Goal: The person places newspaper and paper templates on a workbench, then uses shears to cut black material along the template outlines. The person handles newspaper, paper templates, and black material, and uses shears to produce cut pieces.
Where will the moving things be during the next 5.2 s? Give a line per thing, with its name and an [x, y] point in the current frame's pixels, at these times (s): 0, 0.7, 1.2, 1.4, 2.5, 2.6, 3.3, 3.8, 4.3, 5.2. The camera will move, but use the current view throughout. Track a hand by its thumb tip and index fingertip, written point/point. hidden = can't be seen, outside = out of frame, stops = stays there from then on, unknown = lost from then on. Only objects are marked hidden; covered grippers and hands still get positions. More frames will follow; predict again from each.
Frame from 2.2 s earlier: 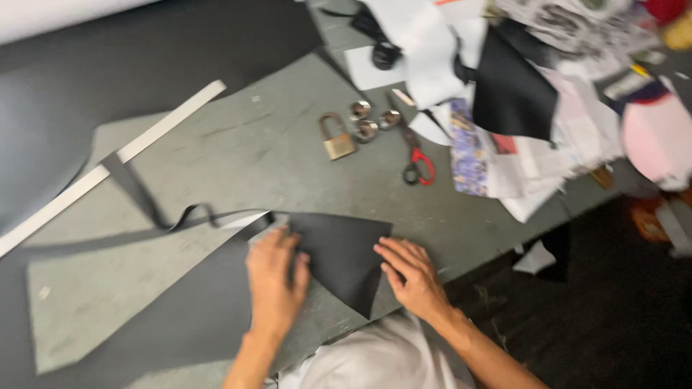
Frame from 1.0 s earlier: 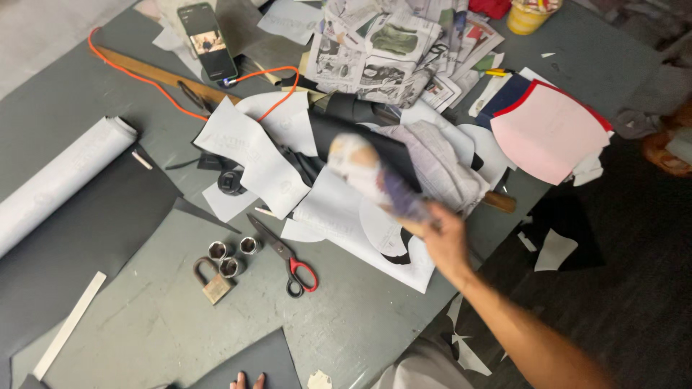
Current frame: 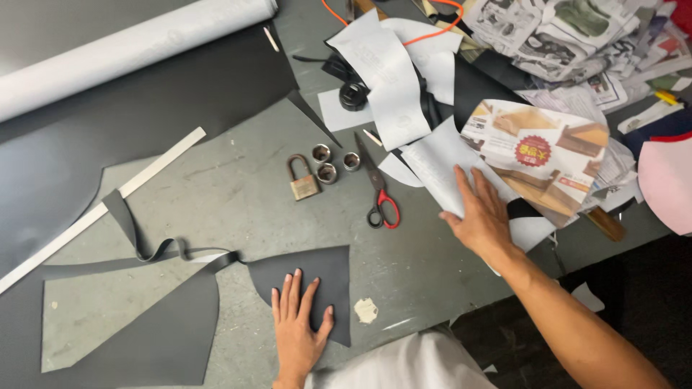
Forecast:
dark triangular leather piece: [314, 283] [303, 283] [311, 286] [313, 288] [327, 286] [324, 287] [320, 284] [310, 278] [308, 282] [351, 259]
stack of newspaper patterns: [535, 157] [554, 149] [558, 99] [558, 99] [558, 99] [558, 99] [558, 99] [560, 156] [549, 155] [553, 169]
bunch of white-backed leather offcuts: [384, 78] [384, 78] [384, 78] [385, 86] [293, 26] [285, 81] [276, 112] stops
small black leather piece with scribbles: [430, 108] [430, 108] [430, 108] [430, 108] [430, 108] [430, 108] [403, 73] [348, 101] stops
large black leather panel with white back: [454, 76] [454, 76] [454, 76] [454, 76] [454, 76] [454, 76] [454, 76] [454, 76] [454, 76] [511, 78]
folded white-backed leather sheet: [460, 178] [500, 165] [462, 187] [509, 109] stops
left hand: [328, 309]/[313, 281] [324, 309]/[309, 280] [330, 311]/[316, 290] [332, 313]/[318, 294] [341, 310]/[329, 287] [340, 309]/[329, 287] [335, 308]/[324, 288] [328, 305]/[316, 284] [332, 308]/[313, 285] [415, 261]/[407, 245]
right hand: [443, 215]/[461, 171] [521, 175]/[528, 155] [435, 150]/[441, 132] [418, 110]/[439, 83] outside [289, 14]/outside [435, 56]/[427, 40] [498, 191]/[498, 172] [429, 201]/[440, 164] [582, 60]/[582, 64]

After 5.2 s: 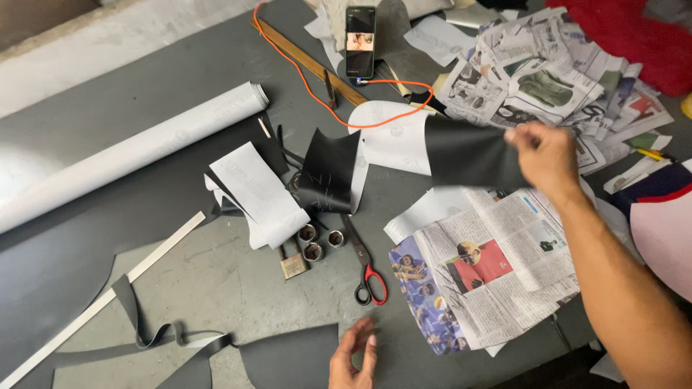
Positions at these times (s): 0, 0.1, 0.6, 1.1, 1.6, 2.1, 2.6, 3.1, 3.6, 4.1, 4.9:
stack of newspaper patterns: [492, 265] [492, 265] [492, 265] [492, 265] [492, 265] [490, 244] [489, 230] [494, 232] [448, 244] [450, 239] [422, 246]
large black leather panel with white back: [454, 151] [465, 128] [453, 131] [455, 126] [318, 179] [335, 187] stops
left hand: [372, 341]/[365, 322] [374, 336]/[367, 319] [380, 330]/[375, 315] [374, 335]/[369, 318] [371, 343]/[364, 326] [374, 339]/[369, 322] [419, 268]/[409, 259] [437, 253]/[428, 246] [385, 275]/[382, 270] [354, 260]/[375, 262] [373, 274]/[368, 262]
right hand: [510, 136]/[513, 138] [524, 103]/[528, 121] [497, 131]/[507, 146] [511, 122]/[511, 106] [320, 227]/[315, 215] [420, 267]/[414, 242] [519, 259]/[544, 232] [523, 259]/[573, 231] [508, 244]/[540, 222] [435, 287]/[436, 285] [492, 245]/[497, 231]

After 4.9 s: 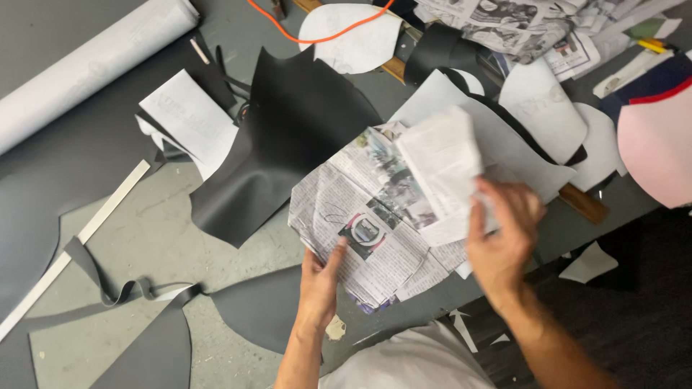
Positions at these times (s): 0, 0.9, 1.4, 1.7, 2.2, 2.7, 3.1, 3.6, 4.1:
stack of newspaper patterns: [384, 216] [378, 232] [352, 245] [312, 243] [52, 199] [74, 172] [65, 182] [78, 161] [78, 161]
folded white-backed leather sheet: [497, 146] [497, 146] [497, 146] [497, 146] [497, 146] [350, 162] [363, 175] [416, 198] [434, 198]
crescent template, black with white back: hidden hidden hidden hidden hidden hidden [414, 122] [414, 122] [338, 66]
left hand: [338, 244]/[333, 228] [340, 265]/[335, 248] [321, 268]/[325, 251] [301, 261]/[289, 234] [40, 216]/[12, 213] [70, 190]/[56, 186] [118, 215]/[106, 212] [334, 169]/[337, 145] [321, 93]/[313, 82]
right hand: [466, 198]/[471, 182] [465, 201]/[486, 172] [321, 341]/[321, 305] [390, 295]/[382, 269] [461, 216]/[468, 198] [432, 145]/[431, 129] [401, 152]/[406, 131] [404, 231]/[394, 220] [422, 203]/[428, 175]

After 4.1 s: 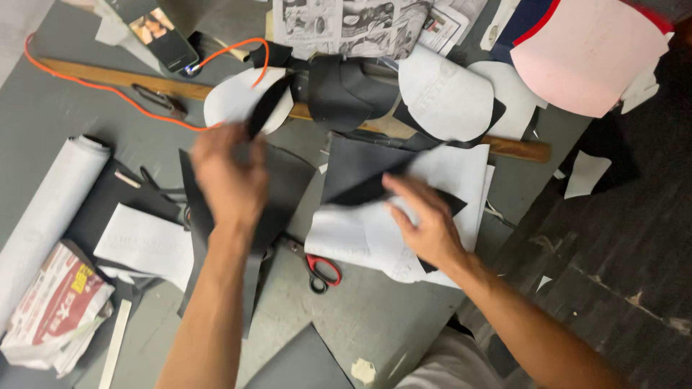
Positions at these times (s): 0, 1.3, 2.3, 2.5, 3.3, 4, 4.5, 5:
bunch of white-backed leather offcuts: [146, 246] [146, 246] [146, 246] [146, 246] [146, 246] [168, 231] [105, 227] [236, 78]
folded white-backed leather sheet: [400, 211] [379, 191] [408, 191] [422, 188] [397, 201] stops
crescent template, black with white back: [266, 106] [261, 363] [283, 358] [289, 352] [313, 358] [336, 372] [336, 365] [304, 385]
oval leather piece, black with white back: [446, 95] [418, 206] [367, 284] stops
stacked white and black crescent pieces: [405, 240] [405, 240] [405, 240] [405, 240] [395, 225] [292, 314] stops
left hand: [259, 141]/[247, 134] outside [265, 375]/[234, 377] [277, 372]/[246, 372] [306, 384]/[276, 384] outside outside/[292, 385] outside
right hand: [394, 207]/[389, 181] [415, 179]/[395, 156] [469, 217]/[471, 213] [483, 208]/[507, 180] [407, 230]/[408, 211] [174, 285]/[152, 249] [27, 230]/[19, 215] [130, 38]/outside

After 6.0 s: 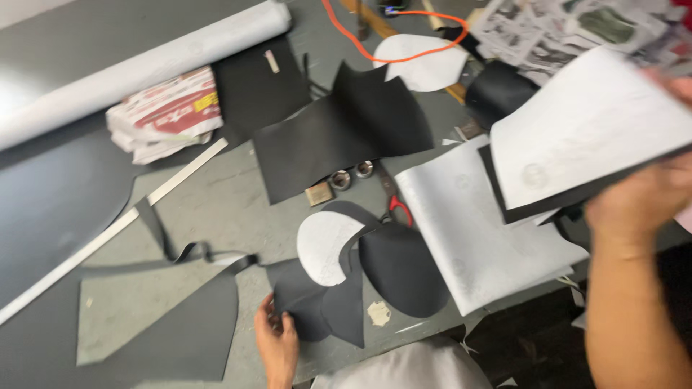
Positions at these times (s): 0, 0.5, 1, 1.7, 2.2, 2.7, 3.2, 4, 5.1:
dark triangular leather piece: [335, 306] [335, 306] [335, 306] [301, 308] [226, 317] [229, 323] [199, 314] [94, 375] [94, 375]
bunch of white-backed leather offcuts: [584, 135] [477, 219] stops
crescent template, black with white back: [303, 308] [300, 309] [268, 314] [343, 319] [244, 334] [333, 279] [334, 278] [273, 323] [287, 303]
large dark leather sheet with trailing strips: [59, 221] [59, 221] [59, 221] [59, 221] outside outside stops
left hand: [286, 314]/[271, 296] [276, 319]/[266, 303] [248, 336]/[239, 320] [246, 336]/[239, 309] [205, 359]/[191, 331] [258, 377]/[246, 333] [178, 330]/[208, 316] [253, 357]/[244, 316] [195, 321]/[194, 305]
right hand: [646, 110]/[668, 86] [459, 259]/[433, 248] [368, 272]/[357, 265] [341, 320]/[349, 304] [248, 326]/[251, 310] [336, 280]/[338, 265] [337, 278]/[336, 264] [275, 314]/[273, 297] [294, 312]/[298, 305]

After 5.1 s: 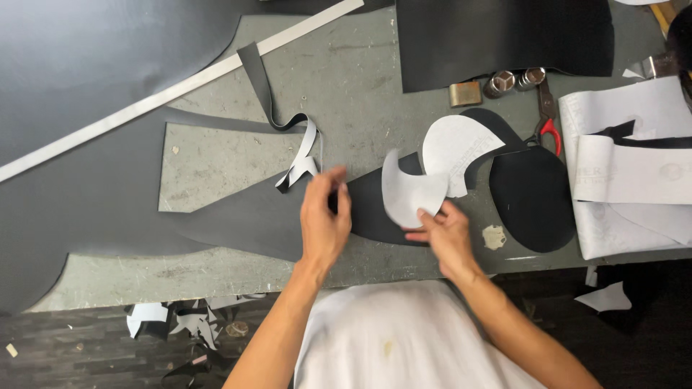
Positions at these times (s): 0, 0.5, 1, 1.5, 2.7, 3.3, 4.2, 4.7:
dark triangular leather piece: [373, 211] [379, 180] [377, 217] [352, 223] [249, 215] [233, 214] [243, 206] [233, 212]
crescent template, black with white back: [411, 197] [381, 209] [364, 202] [361, 207] [301, 197] [299, 194] [291, 201] [289, 202]
large dark leather sheet with trailing strips: [103, 135] [103, 135] [104, 136] [98, 140] [9, 187] [35, 196] stops
left hand: [345, 186]/[346, 169] [354, 237]/[350, 213] [340, 204]/[332, 172] [353, 183]/[384, 166] [244, 211]/[223, 188] [270, 219]/[265, 198] [283, 235]/[266, 214] [270, 229]/[254, 206]
right hand: [421, 207]/[419, 201] [403, 218]/[406, 223] [385, 181]/[387, 162] [377, 238]/[390, 247] [339, 202]/[339, 177] [338, 197]/[338, 171] [419, 114]/[421, 112] [493, 100]/[513, 84]

